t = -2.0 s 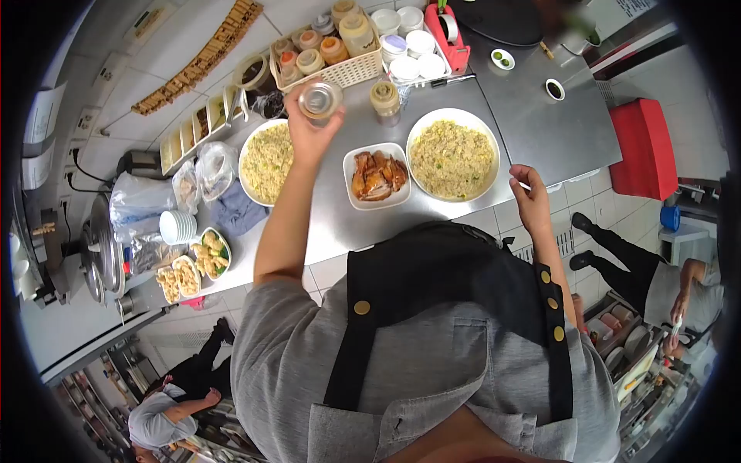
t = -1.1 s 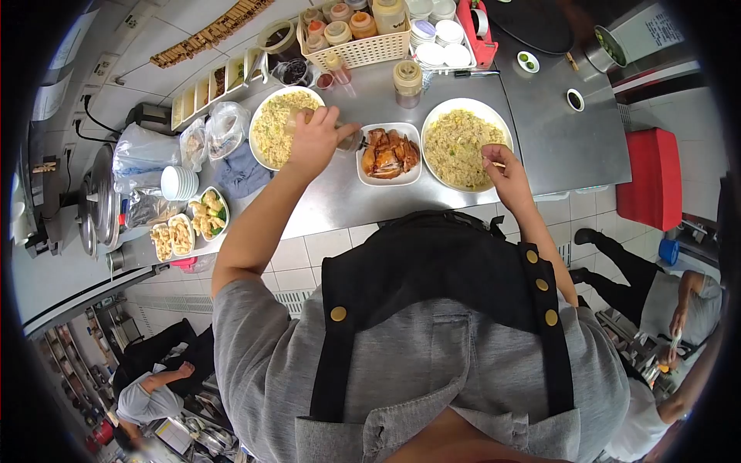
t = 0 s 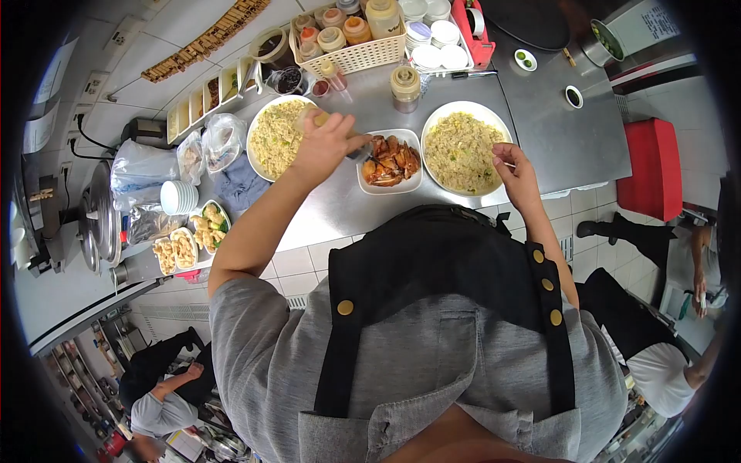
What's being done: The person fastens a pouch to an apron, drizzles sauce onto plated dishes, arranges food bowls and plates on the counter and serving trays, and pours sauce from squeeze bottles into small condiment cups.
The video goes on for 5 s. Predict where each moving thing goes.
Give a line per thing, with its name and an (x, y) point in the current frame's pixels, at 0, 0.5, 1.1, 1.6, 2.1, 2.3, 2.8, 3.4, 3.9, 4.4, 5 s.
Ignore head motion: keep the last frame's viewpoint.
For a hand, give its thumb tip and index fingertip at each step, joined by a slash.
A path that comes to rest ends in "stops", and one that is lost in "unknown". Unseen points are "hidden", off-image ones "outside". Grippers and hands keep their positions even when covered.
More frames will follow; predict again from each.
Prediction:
squeeze bottle of brown sauce: (336, 133) (352, 104) (371, 73) stops
blue-grey cloth: (240, 185) (240, 185) (240, 185) (240, 185) (240, 185) (240, 185) (240, 185) (269, 208) (334, 201) (337, 191) (323, 198)
left hand: (348, 144)/(367, 137) (358, 122)/(359, 87) (359, 158)/(343, 139) (354, 146)/(349, 135) (370, 138)/(372, 131) (379, 135)/(372, 130) (267, 178)/(264, 174) (280, 213)/(268, 201) (311, 184)/(309, 191) (335, 171)/(329, 171) (395, 157)/(397, 159)
right hand: (495, 160)/(495, 149) (504, 158)/(505, 147) (517, 170)/(522, 165) (497, 181)/(502, 169) (414, 135)/(406, 131) (408, 135)/(407, 131) (392, 134)/(376, 131) (433, 161)/(436, 164) (414, 179)/(413, 188) (403, 177)/(398, 174) (545, 171)/(530, 174)

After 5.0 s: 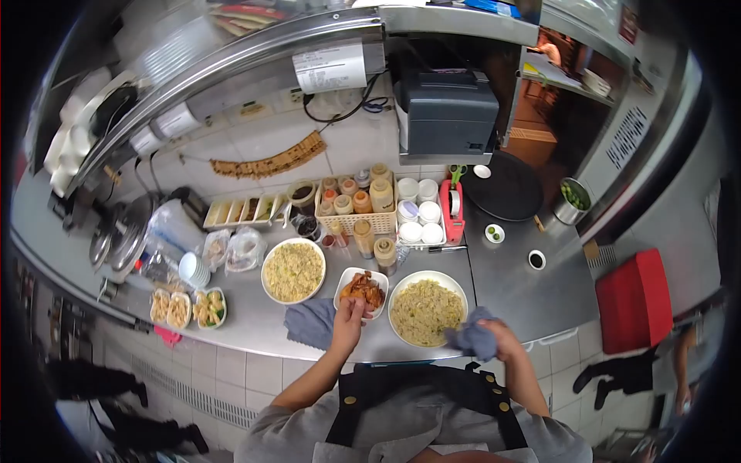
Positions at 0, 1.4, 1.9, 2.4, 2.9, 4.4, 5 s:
crumpled blue-grey cloth: (474, 336) hidden (510, 328) stops
square white dish of pale fried strips: (178, 309) (178, 309) (178, 309) (174, 313) (213, 301) (439, 303) (252, 316)
left hand: (359, 300)/(361, 302) (307, 215)/(291, 207) (186, 333)/(184, 338) (179, 329)/(172, 329) (197, 324)/(196, 303) (251, 327)/(251, 330) (201, 320)/(204, 318)
right hand: (477, 320)/(469, 325) (462, 312)/(468, 292) (363, 307)/(358, 295) (257, 317)/(253, 308) (238, 300)/(242, 282) (460, 332)/(463, 310) (271, 327)/(269, 312)

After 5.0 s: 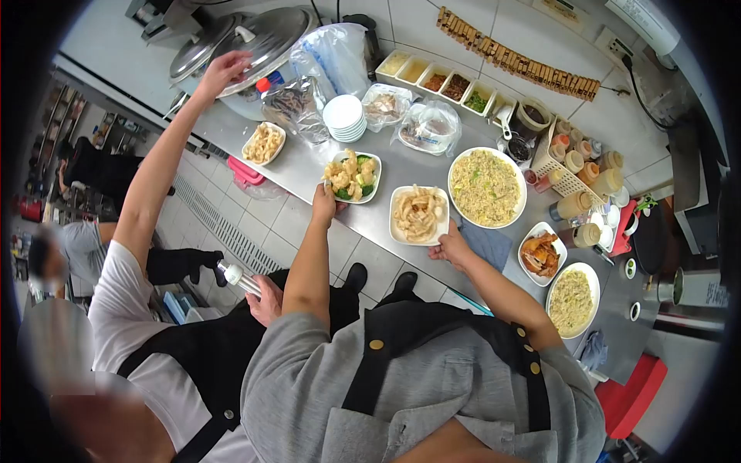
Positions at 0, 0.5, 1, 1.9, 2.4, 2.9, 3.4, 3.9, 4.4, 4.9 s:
blue-grey cloth: (487, 244) (487, 244) (487, 244) (571, 301) (633, 337) (636, 336) (636, 336) (633, 339) (629, 341) (626, 350)
square white dish of pale fried strips: (418, 215) (427, 184) stops
square white dish of broccoli and battered pieces: (352, 177) (406, 186) (541, 312) (610, 368) (614, 359) (615, 359) (616, 360) (619, 360) (620, 356) (624, 351)
left hand: (331, 185)/(333, 183) (365, 188)/(373, 169) (534, 285)/(545, 276) (594, 276)/(587, 267) (644, 320)/(641, 316) (632, 342)/(629, 337) (616, 345)/(618, 340) (621, 344)/(622, 335) (615, 347)/(617, 338) (622, 336)/(617, 326)
right hand: (439, 240)/(438, 218) (462, 216)/(457, 210) (569, 300)/(563, 305) (610, 386)/(606, 382) (619, 372)/(616, 370) (619, 367)/(615, 367) (619, 369)/(615, 368) (617, 369)/(613, 368) stops

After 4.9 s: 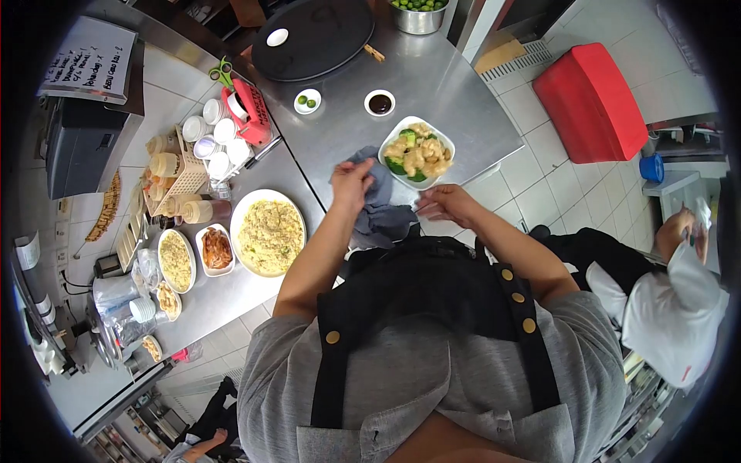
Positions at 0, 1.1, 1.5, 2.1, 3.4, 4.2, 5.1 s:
blue-grey cloth: (370, 179) (361, 177) (359, 179) (344, 170) (393, 178) stops
square white dish of broccoli and battered pieces: (416, 153) (414, 160) (414, 161) (421, 153) (425, 108) (355, 53) (295, 52)
left hand: (370, 160)/(353, 163) (380, 158)/(366, 147) (389, 180)/(368, 169) (366, 199)/(361, 175) (401, 166)/(408, 151) (333, 123)/(329, 108) (213, 282)/(212, 285)
right hand: (432, 189)/(429, 196) (434, 130)/(434, 134) (438, 133)/(439, 139) (453, 143)/(450, 144) (468, 109)/(462, 116) (390, 52)/(391, 60) (315, 109)/(316, 107)

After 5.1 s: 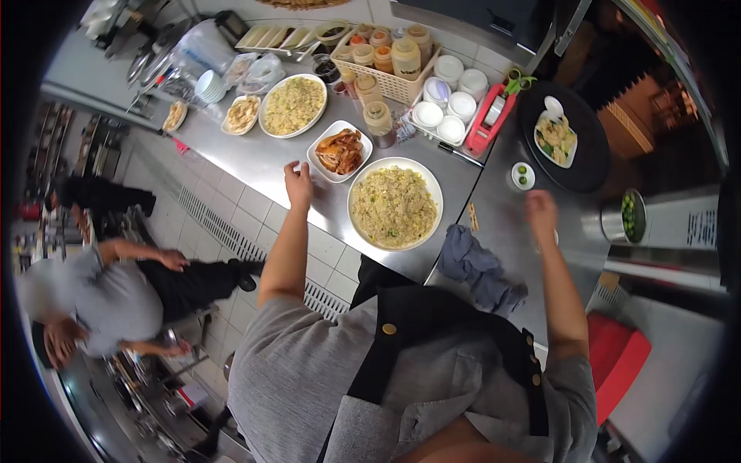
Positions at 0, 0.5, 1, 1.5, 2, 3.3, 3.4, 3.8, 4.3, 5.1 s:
square white dish of roast chicken: (339, 152) (337, 158) (345, 166) (355, 182) (368, 196) (327, 150) stops
round white plate of fried rice: (395, 204) (396, 204) (440, 215) (486, 215) (577, 214) (408, 201) (402, 198) (387, 187) stops
white paper order ticket: hidden hidden outside outside outside outside outside outside outside (441, 131)
left hand: (305, 165)/(299, 163) (314, 163)/(321, 149) (321, 178)/(321, 163) (329, 193)/(332, 176) (340, 208)/(343, 189) (272, 167)/(279, 169) (269, 164)/(276, 166) (286, 81)/(286, 74) outside (375, 145)/(376, 107)
right hand: (529, 197)/(529, 195) (421, 233)/(423, 222) (458, 254)/(458, 236) (497, 265)/(495, 249) (572, 261)/(568, 245) (424, 242)/(424, 228) (417, 237)/(416, 228) (403, 228)/(405, 229) (424, 237)/(432, 225) (421, 160)/(448, 104)

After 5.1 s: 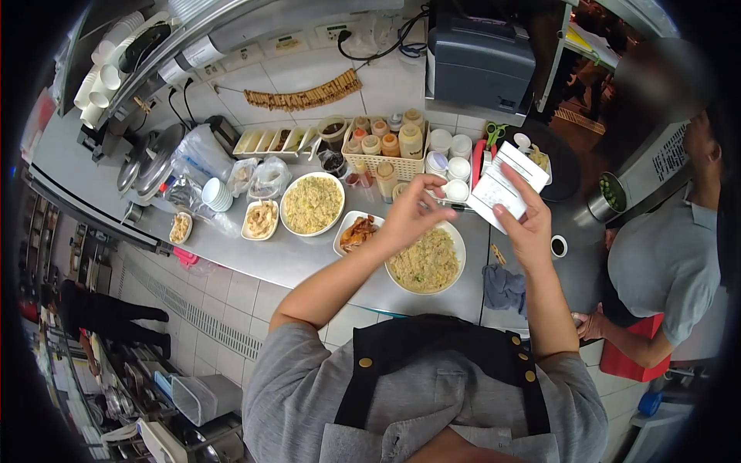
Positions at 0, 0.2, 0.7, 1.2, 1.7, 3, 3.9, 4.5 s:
square white dish of broccoli and battered pieces: (538, 162) (538, 162) (538, 162) (538, 162) (538, 162) (527, 179) (309, 267) (295, 262)
white paper order ticket: (507, 186) (523, 216) (515, 279) (523, 295) (518, 255) (550, 211) (445, 262) (342, 301)
left hand: (448, 212)/(441, 184) (393, 175)/(394, 185) (483, 237)/(479, 236) (333, 272)/(332, 274) (350, 235)/(351, 235) (342, 286)/(342, 285) (251, 301)/(255, 301) (242, 238)/(245, 234)
right hand: (497, 209)/(503, 169) (517, 230)/(521, 199) (509, 286)/(510, 273) (523, 299)/(520, 288) (516, 254)/(516, 251) (549, 193)/(548, 199) (332, 284)/(334, 289) (340, 285)/(341, 291)

